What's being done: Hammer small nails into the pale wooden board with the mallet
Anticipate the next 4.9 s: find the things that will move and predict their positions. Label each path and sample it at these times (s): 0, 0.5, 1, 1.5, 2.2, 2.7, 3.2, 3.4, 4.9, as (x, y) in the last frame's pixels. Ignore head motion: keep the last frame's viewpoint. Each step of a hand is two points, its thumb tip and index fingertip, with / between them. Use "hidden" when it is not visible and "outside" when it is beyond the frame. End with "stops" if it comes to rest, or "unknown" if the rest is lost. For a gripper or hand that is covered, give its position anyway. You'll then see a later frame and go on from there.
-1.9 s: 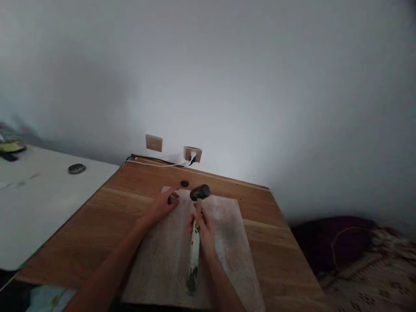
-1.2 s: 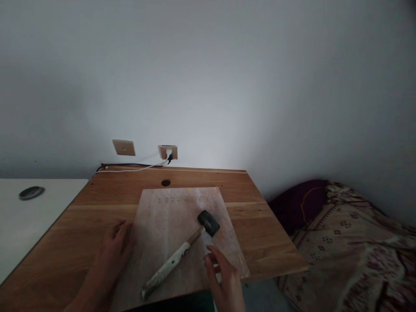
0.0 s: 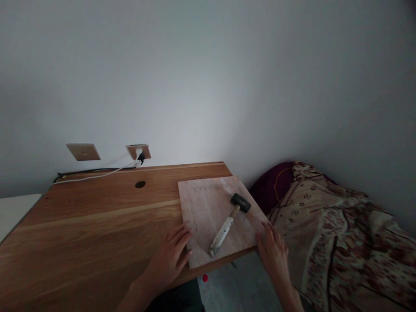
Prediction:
pale wooden board: (219, 215) (211, 216) (159, 234) stops
bunch of small nails: (208, 188) (208, 188) (208, 188) (208, 188) (142, 197) (138, 198) (138, 199) (139, 199) (134, 218)
left hand: (189, 251)/(194, 237) (182, 250)/(184, 237) (109, 258)/(116, 249) (131, 204)/(140, 202) (141, 203)/(142, 204) (139, 197)/(139, 201) (150, 198)/(149, 201) (149, 198)/(148, 202) (139, 205)/(146, 208)
right hand: (258, 235)/(261, 223) (260, 238)/(257, 229) (219, 231)/(219, 228) (184, 189)/(183, 191) (176, 191)/(177, 193) (167, 195)/(172, 198) (169, 179)/(170, 188) (159, 192)/(166, 195) (147, 199)/(148, 202)

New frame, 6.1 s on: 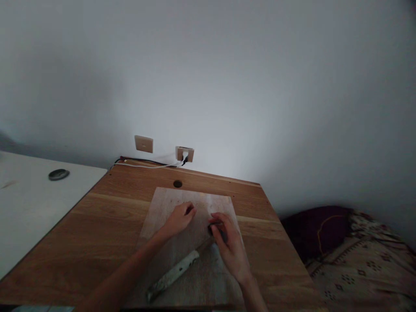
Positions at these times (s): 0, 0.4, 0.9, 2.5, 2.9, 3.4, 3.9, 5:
black-headed mallet with white handle: (194, 255) (194, 255) (194, 255) (194, 255) (194, 255) (194, 255) (190, 266) (232, 262)
pale wooden board: (190, 237) (190, 237) (189, 238) (157, 232) (190, 245) stops
left hand: (194, 209)/(193, 215) (164, 227)/(166, 223) (146, 249)/(147, 237) (115, 241)/(115, 228) (141, 268)/(147, 258) (151, 282)/(162, 272) (159, 261)/(164, 256) (187, 219)/(191, 221)
right hand: (216, 227)/(212, 217) (244, 256)/(243, 246) (242, 262)/(242, 252) (205, 248)/(205, 240) (245, 276)/(245, 265) (196, 292)/(188, 281) (191, 277)/(191, 258) (230, 259)/(234, 241)

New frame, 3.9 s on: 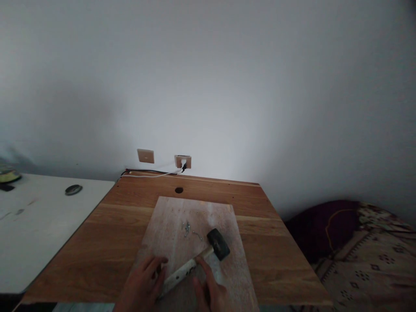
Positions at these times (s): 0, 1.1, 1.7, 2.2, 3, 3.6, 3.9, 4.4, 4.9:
black-headed mallet with white handle: (192, 263) (232, 260) (235, 263) (238, 251) (234, 243) (236, 252) (236, 256) stops
left hand: (163, 259)/(168, 256) (188, 221)/(192, 223) (216, 216)/(220, 215) (218, 216)/(221, 210) (217, 217)/(221, 211) (208, 218)/(214, 211) (198, 238)/(204, 243) (209, 214)/(213, 213) (209, 214)/(214, 214)
right hand: (193, 273)/(193, 257) (229, 255)/(234, 240) (231, 255)/(233, 243) (234, 241)/(230, 239) (227, 231)/(225, 230) (229, 238)/(229, 235) (230, 243)/(231, 238) stops

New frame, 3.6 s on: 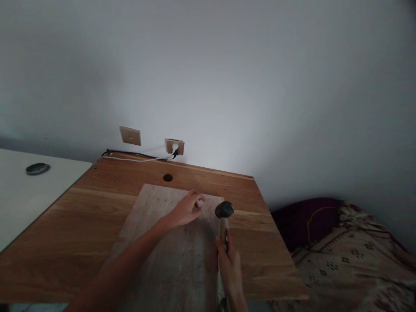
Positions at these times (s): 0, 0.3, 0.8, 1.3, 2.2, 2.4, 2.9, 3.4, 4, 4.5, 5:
black-headed mallet with white handle: (224, 248) (222, 251) (222, 250) (221, 250) (207, 236) (207, 236) (208, 236) (198, 236) stops
left hand: (197, 212)/(205, 205) (184, 232)/(190, 238) (199, 207)/(203, 206) (199, 207)/(204, 207) (197, 207)/(204, 201) (196, 206)/(205, 199) (197, 206)/(205, 201) (198, 206)/(206, 201) (200, 207)/(207, 200) (197, 206)/(206, 200) (197, 207)/(206, 202)
right hand: (218, 235)/(217, 230) (218, 240)/(220, 233) (218, 239)/(219, 232) (218, 240)/(219, 232) (202, 227)/(202, 221) unknown

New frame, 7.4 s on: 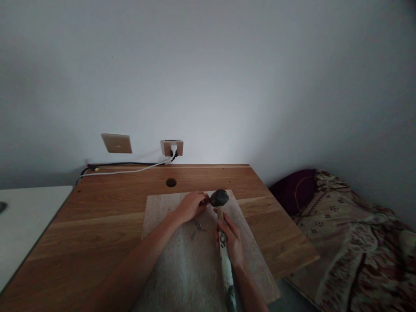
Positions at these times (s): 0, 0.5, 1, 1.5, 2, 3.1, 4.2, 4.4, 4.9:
black-headed mallet with white handle: (222, 237) (221, 239) (219, 240) (219, 240) (219, 239) (218, 240) (219, 236) (214, 238) (213, 239)
left hand: (206, 206)/(209, 205) (206, 206)/(211, 196) (203, 206)/(211, 195) (202, 207)/(211, 197) (199, 232)/(199, 226) (195, 205)/(198, 206) (197, 207)/(204, 199) stops
right hand: (219, 220)/(214, 213) (217, 222)/(212, 212) (214, 222)/(210, 217) (214, 223)/(210, 219) (215, 222)/(210, 219) (213, 222)/(209, 220) (214, 220)/(208, 214) (209, 222)/(203, 217) (208, 223)/(203, 218)

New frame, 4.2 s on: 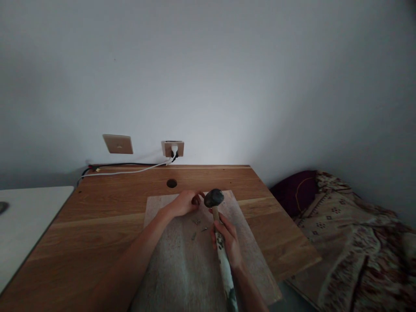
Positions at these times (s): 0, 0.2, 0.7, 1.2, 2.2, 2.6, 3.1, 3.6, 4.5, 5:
black-headed mallet with white handle: (219, 237) (214, 239) (214, 240) (212, 240) (216, 236) (216, 235) (216, 235) (212, 234) (203, 237) (220, 234)
small metal nail: hidden hidden hidden hidden hidden (195, 205) (194, 204) (192, 205) (187, 202) hidden
right hand: (214, 221)/(208, 215) (210, 223)/(204, 218) (208, 224)/(203, 219) (207, 224)/(202, 220) (213, 222)/(207, 215) (213, 221)/(206, 215) (213, 222)/(209, 214) (209, 220)/(205, 214) (197, 224)/(192, 224) (218, 216)/(213, 206)

